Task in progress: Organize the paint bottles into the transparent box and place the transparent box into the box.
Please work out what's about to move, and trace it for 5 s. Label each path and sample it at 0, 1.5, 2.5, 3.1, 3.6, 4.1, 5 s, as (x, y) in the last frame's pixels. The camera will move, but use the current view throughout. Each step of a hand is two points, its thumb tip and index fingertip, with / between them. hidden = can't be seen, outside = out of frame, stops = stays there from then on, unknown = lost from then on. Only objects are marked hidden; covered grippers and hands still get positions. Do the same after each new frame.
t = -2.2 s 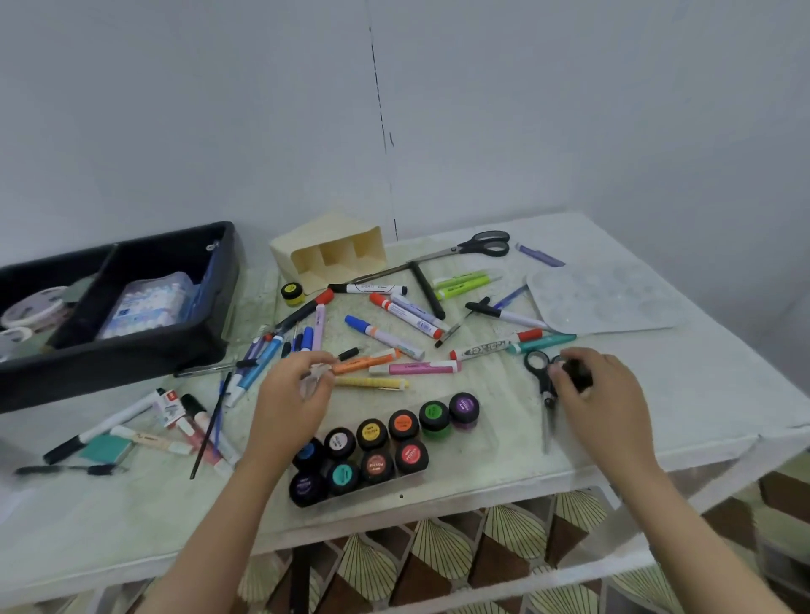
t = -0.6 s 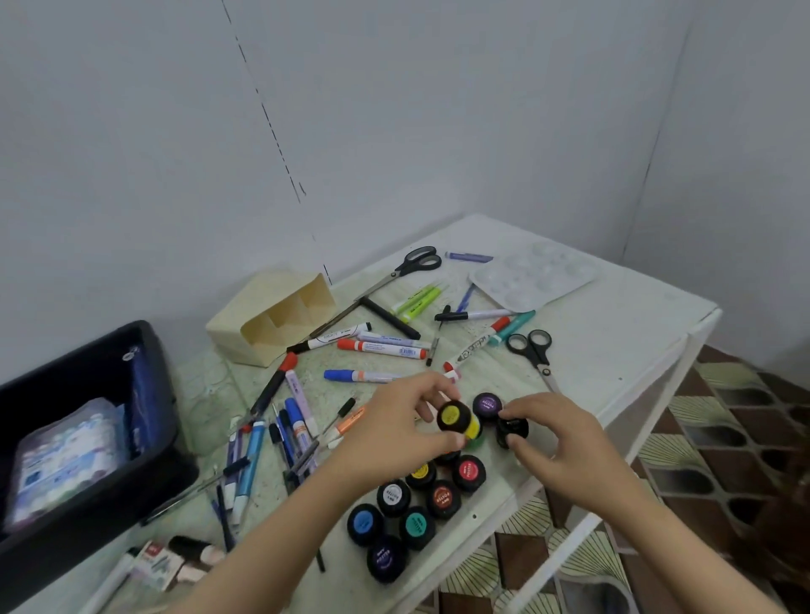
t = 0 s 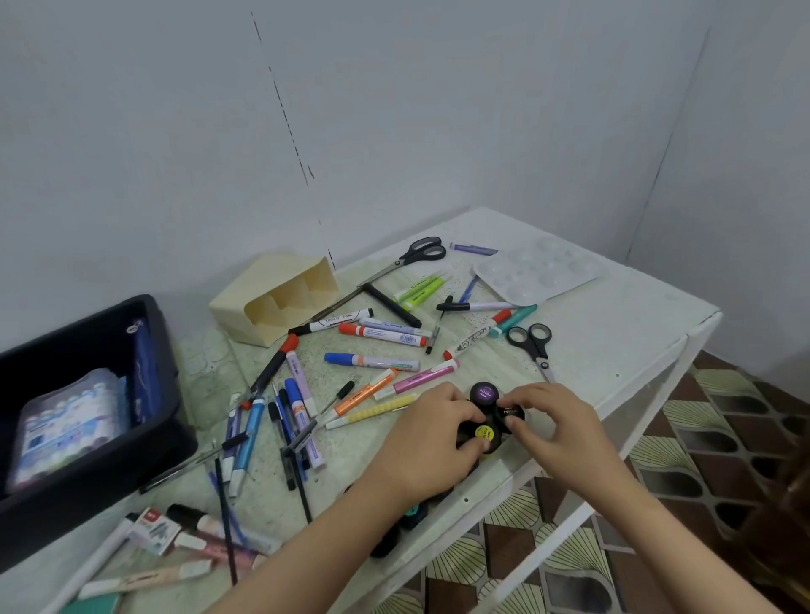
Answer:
yellow paint bottle: (485, 436) (451, 419) stops
black paint bottle: (510, 417) (477, 402) hidden hidden hidden (476, 401) (476, 401)
transparent box lid: (202, 373) (211, 371) (294, 326) (358, 384) (392, 431) (401, 431) (399, 433)
left hand: (496, 437)/(492, 410) (254, 401)/(253, 367) (196, 322)/(188, 278) (245, 416)/(247, 391) (368, 503)/(304, 434) (357, 514)/(302, 443) (346, 502)/(298, 448)
right hand: (506, 422)/(495, 407) (458, 421)/(455, 389) (400, 356)/(398, 318) (424, 356)/(431, 330) (450, 378)/(458, 354) (450, 396)/(461, 363) (462, 392)/(467, 353)

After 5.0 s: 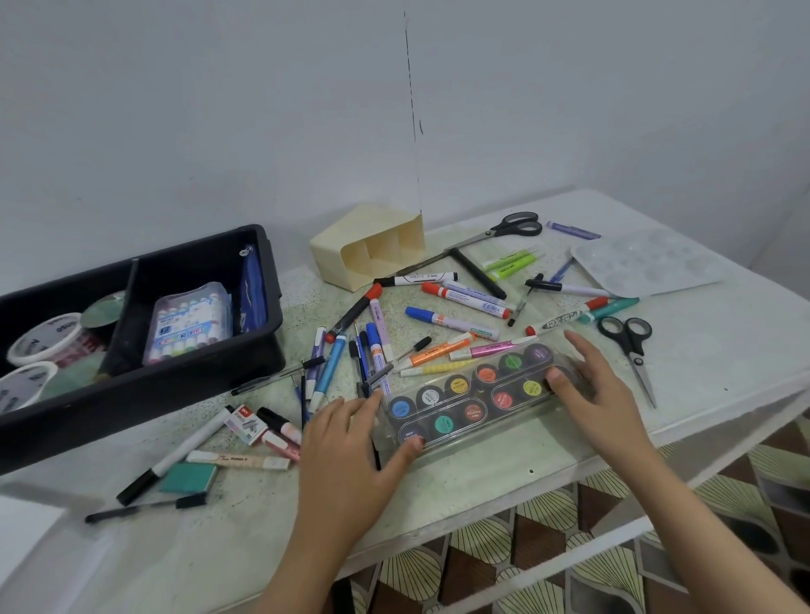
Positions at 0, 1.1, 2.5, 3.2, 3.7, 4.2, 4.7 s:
yellow paint bottle: (532, 389) (532, 389) (554, 332) (380, 335) (228, 255) (192, 267) (175, 277)
black paint bottle: (560, 379) (560, 379) (568, 306) (381, 307) (228, 239) (195, 255) (174, 264)
transparent box of paint bottles: (471, 403) (485, 403) (551, 363) (365, 401) (207, 304) (166, 306) (159, 311)
transparent box lid: (471, 394) (478, 393) (531, 360) (363, 398) (212, 300) (169, 300) (160, 309)
left hand: (420, 439)/(376, 384) (412, 436)/(380, 427) (546, 425)/(503, 350) (339, 423)/(350, 374) (145, 339)/(137, 294) (132, 370)/(116, 324) (132, 367)/(114, 319)
right hand: (545, 368)/(557, 330) (552, 373)/(554, 345) (543, 361)/(545, 312) (384, 374)/(374, 330) (233, 298)/(227, 262) (177, 291)/(184, 267) (165, 303)/(172, 276)

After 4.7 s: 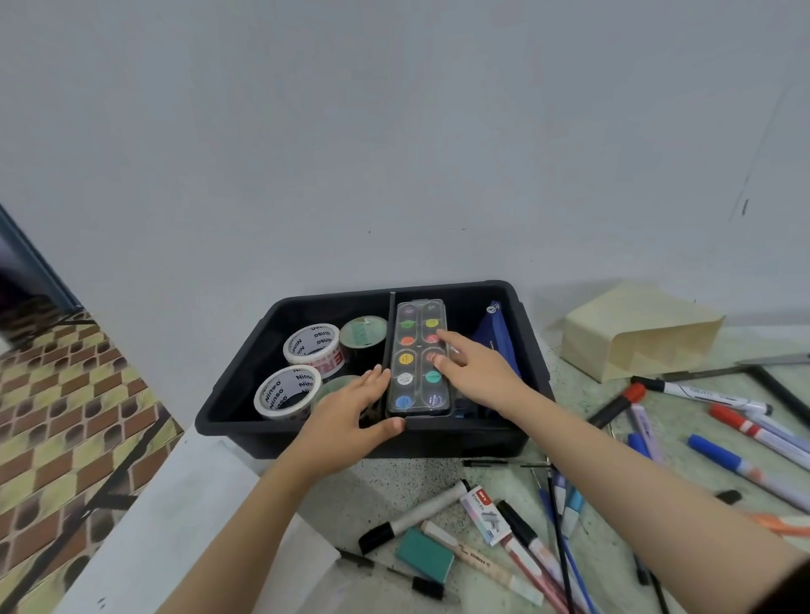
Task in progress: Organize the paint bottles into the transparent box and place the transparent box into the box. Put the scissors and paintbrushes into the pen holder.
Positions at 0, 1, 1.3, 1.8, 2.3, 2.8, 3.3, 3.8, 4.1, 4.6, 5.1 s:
white paint palette: outside outside outside outside outside (682, 360) (539, 335) (503, 360) (507, 360) (512, 352) (512, 352)
cream pen holder: (640, 330) (640, 330) (640, 330) (640, 330) (640, 330) (640, 330) (640, 330) (640, 330) (640, 330) (634, 333) (660, 319)
left hand: (401, 415)/(391, 358) (676, 511)/(665, 451) (706, 527)/(679, 469) (719, 520)/(699, 472) (660, 462)/(655, 415) (469, 426)/(444, 386) (436, 414)/(404, 361) (438, 416)/(408, 365) (440, 413)/(414, 357) (623, 354)/(618, 315) (656, 315)/(649, 294)
right hand: (430, 353)/(435, 323) outside outside outside outside (731, 367)/(746, 340) (582, 331)/(571, 289) (532, 340)/(522, 305) (540, 329)/(536, 307) (730, 332)/(731, 294) (732, 296)/(727, 261)

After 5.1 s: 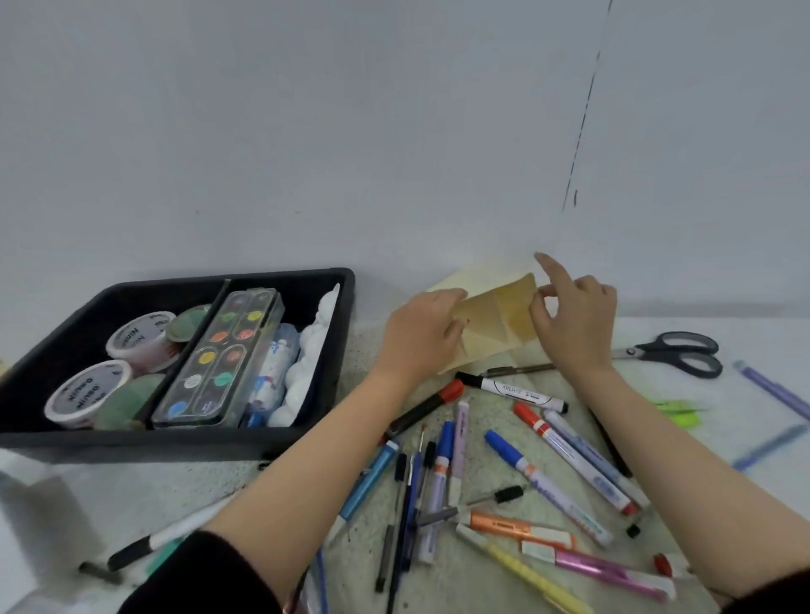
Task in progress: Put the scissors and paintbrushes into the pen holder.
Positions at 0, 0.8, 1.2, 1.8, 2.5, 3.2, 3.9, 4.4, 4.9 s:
cream pen holder: (487, 314) (433, 331) (427, 332) (422, 327) stops
large black-handled scissors: (648, 352) (648, 352) (648, 352) (648, 352) (649, 350) (675, 359) (649, 386) (641, 383) (721, 420)
left hand: (460, 314)/(462, 291) (392, 319)/(394, 289) (392, 347)/(390, 301) (397, 346)/(384, 301) (512, 394)/(518, 350) (710, 377)/(707, 391) (731, 388)/(756, 407) (706, 373)/(735, 393) outside
right hand: (541, 294)/(539, 257) (459, 321)/(470, 276) (456, 321)/(462, 277) (467, 333)/(475, 294) (705, 367)/(701, 364) (726, 328)/(722, 331) outside outside (773, 363)/(802, 362)

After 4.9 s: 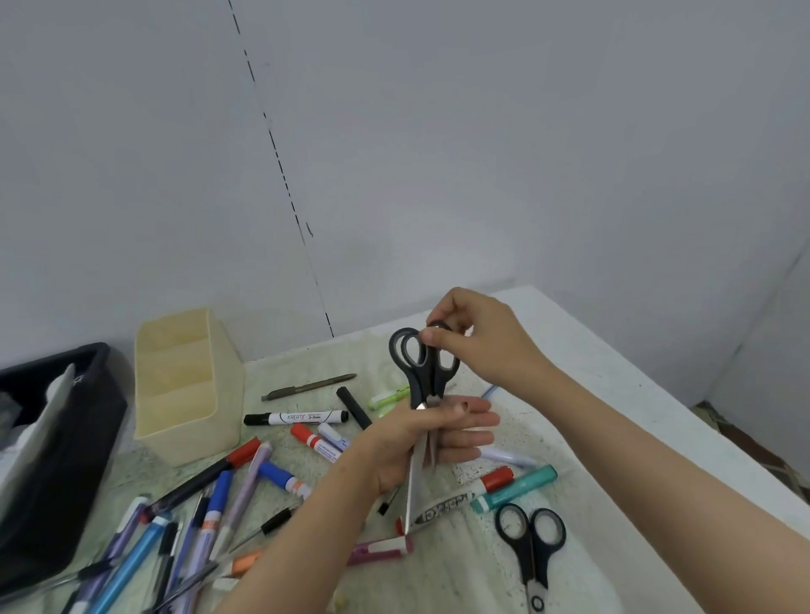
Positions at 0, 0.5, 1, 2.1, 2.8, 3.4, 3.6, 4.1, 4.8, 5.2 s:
large black-handled scissors: (418, 386) (394, 377) (397, 389) (383, 402) (380, 399) (342, 403) (321, 408) (282, 368) (177, 263) (171, 309)
small black-handled scissors: (437, 376) (400, 385) (404, 395) (392, 410) (389, 395) (350, 406) (328, 409) (285, 371) (168, 273) (160, 314)
medium black-handled scissors: (534, 558) (534, 558) (533, 546) (400, 413) (390, 401) (352, 414) (328, 417) (280, 376) (169, 277) (176, 327)
left hand: (472, 406)/(492, 406) (428, 382)/(455, 381) (433, 392)/(458, 392) (431, 433)/(451, 421) (421, 414)/(446, 423) (383, 435)/(407, 444) (358, 438)/(380, 445) (227, 394)/(248, 391) (170, 429)/(156, 408) (166, 422)/(137, 401)
right hand: (417, 332)/(431, 326) (518, 475)/(523, 474) (542, 492)/(540, 491) (411, 375)/(411, 369) (394, 338)/(404, 328) (348, 374)/(321, 346) (330, 382)/(302, 362) (285, 348)/(267, 338) (177, 246)/(149, 228) (169, 315)/(125, 276)

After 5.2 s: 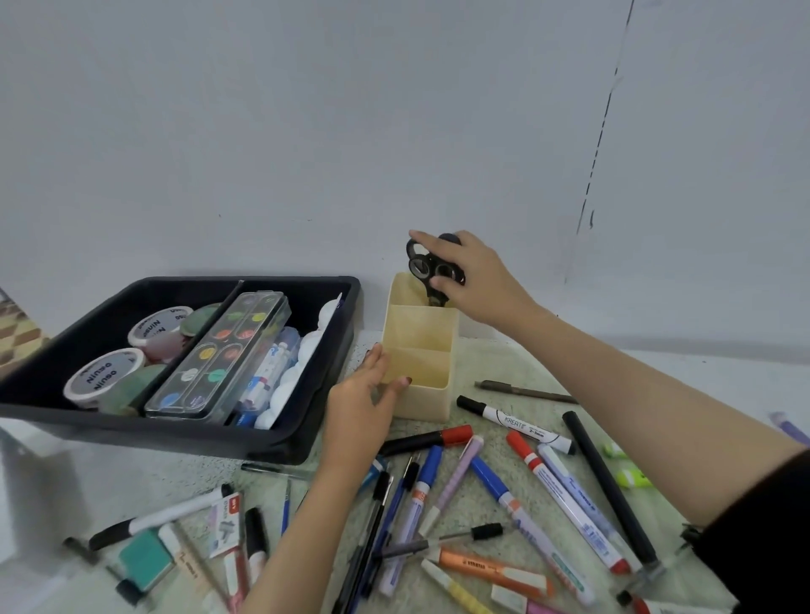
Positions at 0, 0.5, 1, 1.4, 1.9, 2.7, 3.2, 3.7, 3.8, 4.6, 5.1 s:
small black-handled scissors: (428, 273) (407, 296) (416, 292) (423, 288) (418, 298) stops
black paintbrush: (288, 557) (288, 557) (288, 557) (288, 557) (288, 557) (288, 557) (288, 557) (288, 557) (288, 557) outside outside
long black paintbrush: (368, 544) (368, 544) (368, 544) (368, 544) (368, 544) (368, 544) (368, 544) (368, 544) (368, 544) (368, 544) outside
blue paintbrush: (385, 534) (385, 534) (385, 534) (385, 534) (385, 534) (385, 534) (385, 534) (385, 534) (385, 534) (384, 564) (337, 542)
left hand: (403, 378)/(383, 347) (399, 343)/(382, 304) (411, 297)/(410, 284) (421, 293)/(424, 258) (411, 303)/(412, 264) (418, 332)/(404, 277) (388, 452)/(411, 433) (363, 526)/(393, 502) (360, 540)/(381, 523) (305, 534)/(335, 519) (290, 527)/(307, 505)
right hand: (434, 277)/(412, 229) (453, 264)/(436, 222) (459, 262)/(458, 219) (464, 262)/(465, 229) (470, 267)/(452, 237) (471, 258)/(466, 229) (479, 423)/(462, 401) (401, 496)/(393, 492) (401, 493)/(406, 495) (400, 479)/(417, 460) (352, 469)/(357, 506)

